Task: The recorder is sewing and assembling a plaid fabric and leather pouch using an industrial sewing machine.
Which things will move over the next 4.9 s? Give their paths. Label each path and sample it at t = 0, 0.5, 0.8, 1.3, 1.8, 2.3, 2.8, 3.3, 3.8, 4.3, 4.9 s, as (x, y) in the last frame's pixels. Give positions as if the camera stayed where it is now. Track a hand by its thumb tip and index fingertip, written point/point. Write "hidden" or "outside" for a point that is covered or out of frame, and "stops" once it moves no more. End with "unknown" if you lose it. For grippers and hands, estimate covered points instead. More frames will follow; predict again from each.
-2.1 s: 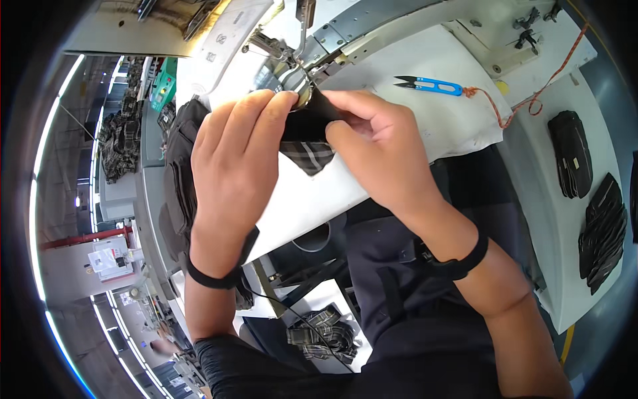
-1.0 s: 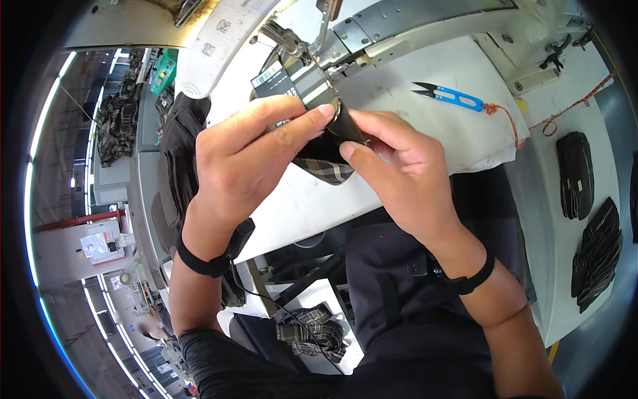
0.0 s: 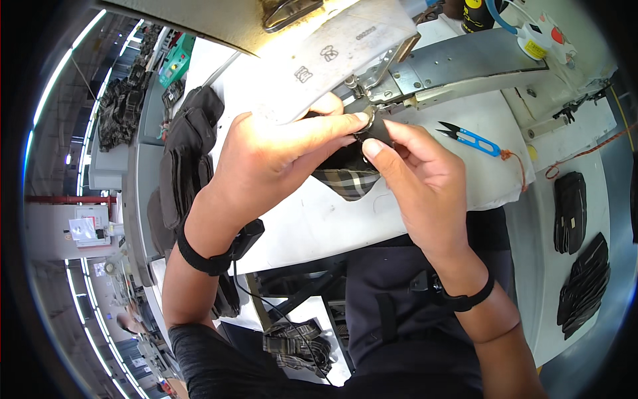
plaid pouch with white brand label: (344, 155) (335, 156) (332, 151) (305, 147) (335, 134) (341, 147) (300, 141) (331, 157) (321, 141) (273, 170) (310, 120)
left hand: (332, 142)/(356, 119) (319, 140)/(352, 122) (322, 128)/(350, 109) (351, 125)/(354, 110) (338, 141)/(346, 116) (338, 142)/(346, 116) (357, 144)/(358, 123) (325, 122)/(325, 103) (351, 136)/(353, 118) (365, 137)/(360, 118) (333, 163)/(348, 131)
right hand: (370, 153)/(368, 121) (362, 154)/(362, 124) (364, 137)/(361, 125) (365, 128)/(357, 128) (362, 151)/(372, 129) (376, 173)/(378, 135) (373, 180)/(355, 146) (376, 177)/(369, 145) (369, 186)/(358, 136) (375, 170)/(355, 123) (359, 143)/(350, 121)

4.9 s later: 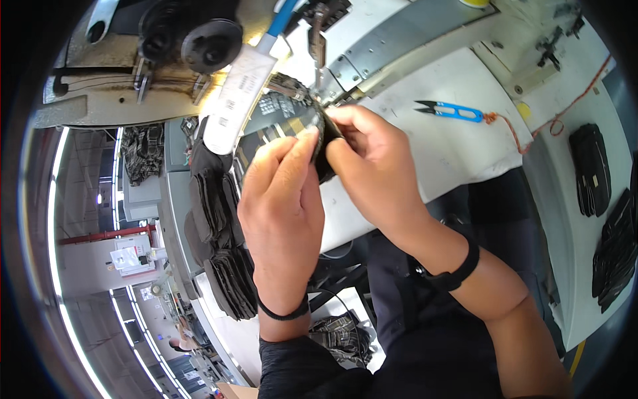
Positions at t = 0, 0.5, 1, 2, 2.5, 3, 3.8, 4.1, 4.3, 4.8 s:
plaid pouch with white brand label: (281, 132) (302, 135) (302, 134) (297, 123) (306, 150) (298, 178) (292, 186) (297, 183) (303, 181) (311, 182)
left hand: (308, 163)/(311, 134) (301, 161)/(314, 130) (313, 171)/(332, 141) (289, 141)/(309, 118) (298, 132)/(309, 110) (307, 135)/(310, 120) (281, 216)/(258, 180) (294, 221)/(246, 195) (315, 227)/(264, 199) (318, 237)/(300, 208)
right hand: (329, 141)/(320, 123) (349, 176)/(337, 172) (354, 167)/(347, 142) (331, 138)/(340, 137) (343, 133)/(355, 144) (330, 136)/(342, 151) (325, 130)/(313, 147) (336, 125)/(339, 155) (329, 121)/(344, 141) (348, 169)/(360, 181)

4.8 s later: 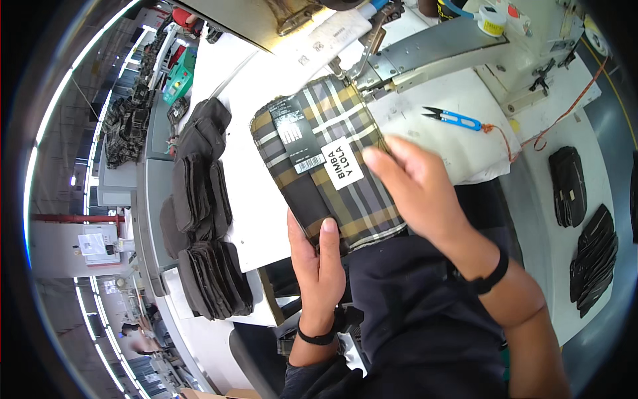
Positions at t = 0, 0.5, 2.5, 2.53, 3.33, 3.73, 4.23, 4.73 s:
plaid pouch with white brand label: (327, 165) (332, 165) (378, 77) (376, 82) (336, 150) (341, 153) (248, 14) (248, 14)
blue thread snips: (454, 119) (454, 119) (426, 114) (424, 117) (326, 156) (423, 137) (436, 130) (447, 131)
left hand: (326, 222)/(307, 193) (323, 214)/(296, 182) (313, 141)/(316, 159) (310, 145)/(313, 164) (287, 209)/(291, 226) (294, 209)/(292, 232) (174, 33)/(185, 27) (247, 326)/(244, 322)
right hand: (370, 152)/(377, 167) (389, 157)/(377, 163) (423, 117)/(425, 112) (420, 119)/(422, 115) (324, 165)/(331, 167) (408, 142)/(416, 135) (422, 133)/(430, 126) (432, 134)/(436, 123)

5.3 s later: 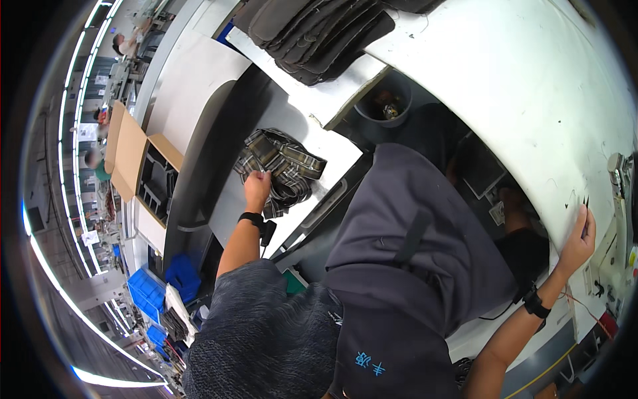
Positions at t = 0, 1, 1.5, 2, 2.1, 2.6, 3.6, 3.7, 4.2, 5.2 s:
blue thread snips: (585, 217) (598, 218) stops
plaid zipper gusset loop: (267, 160) (316, 176) (485, 215) (484, 243) (472, 232) (494, 236) (557, 145) (560, 155) stops
plaid fabric panel with dark lining: hidden hidden hidden hidden hidden hidden (534, 325) (534, 325) (534, 325) (521, 324)
left hand: (271, 172)/(261, 177) (284, 155)/(298, 157) (458, 206)/(468, 200) (442, 246)/(450, 250) (433, 257)/(442, 254) (473, 213)/(468, 230) (462, 54)/(443, 67) (462, 53)/(442, 66) (474, 75)/(455, 81) (428, 15)/(419, 42)
right hand: (583, 210)/(583, 208) (524, 234)/(533, 215) (450, 254)/(448, 240) (436, 270)/(443, 265) (428, 279)/(434, 277) (430, 281)/(435, 274) (511, 183)/(515, 182) (513, 181)/(518, 178) (514, 330)/(526, 342) (511, 341)/(517, 338)

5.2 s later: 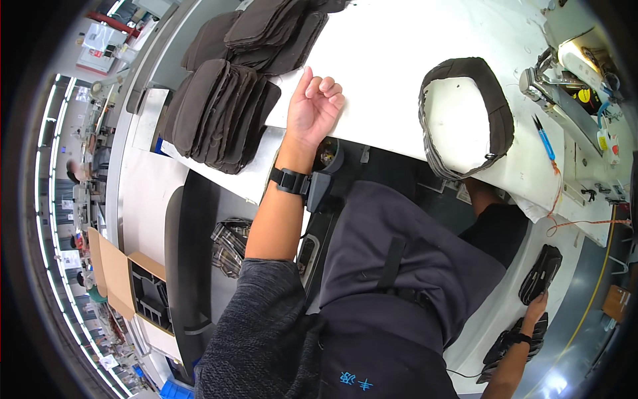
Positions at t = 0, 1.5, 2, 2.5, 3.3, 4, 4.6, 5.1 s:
plaid zipper gusset loop: (466, 118) (466, 142) (472, 181) (474, 195) (475, 190) (473, 189) (473, 190) (472, 196)
plaid fabric panel with dark lining: (540, 274) (452, 227) (445, 161) (446, 159) (445, 154) stops
left hand: (304, 67)/(304, 98) (441, 88)/(463, 98) (449, 140)/(435, 137) (455, 123)/(444, 109) (444, 119)/(439, 111) (445, 109)/(459, 97) (453, 118)/(455, 109) (441, 116)/(444, 107)
right hand: (542, 292)/(547, 286) (486, 243)/(470, 221) (476, 148)/(480, 152) (482, 134)/(484, 137) (478, 139)/(486, 139) (475, 138)/(484, 139) (476, 136)/(487, 137) (493, 146)/(496, 143)

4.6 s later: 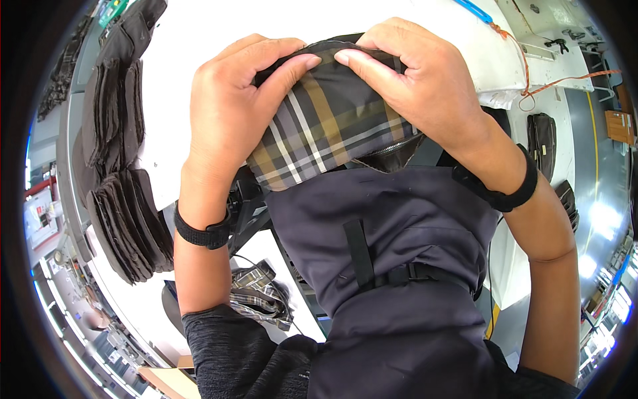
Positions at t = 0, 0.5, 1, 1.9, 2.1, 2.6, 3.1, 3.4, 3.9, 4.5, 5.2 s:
plaid zipper gusset loop: (384, 152) (380, 163) (382, 164) (381, 165) (381, 167) (386, 158) (385, 158) (389, 161) (386, 159) (380, 165) (354, 95)
plaid fabric panel with dark lining: (327, 115) (325, 117) (328, 117) (331, 118) (331, 121) (340, 125) (341, 127) (344, 126) (333, 123) (324, 128) (315, 1)
left hand: (302, 62)/(296, 48) (284, 72)/(281, 59) (282, 71)/(278, 60) (284, 72)/(279, 61) (284, 77)/(280, 65) (288, 92)/(282, 75) (295, 99)/(287, 80) (291, 89)/(286, 73) (293, 79)/(291, 70) (290, 74)/(287, 62) outside
right hand: (351, 60)/(369, 50) (385, 56)/(389, 49) (391, 55)/(406, 52) (394, 60)/(411, 60) (394, 64)/(410, 67) (406, 81)/(420, 77) (409, 93)/(417, 86) (403, 73)/(417, 72) (383, 60)/(393, 41) (326, 62)/(346, 64) outside

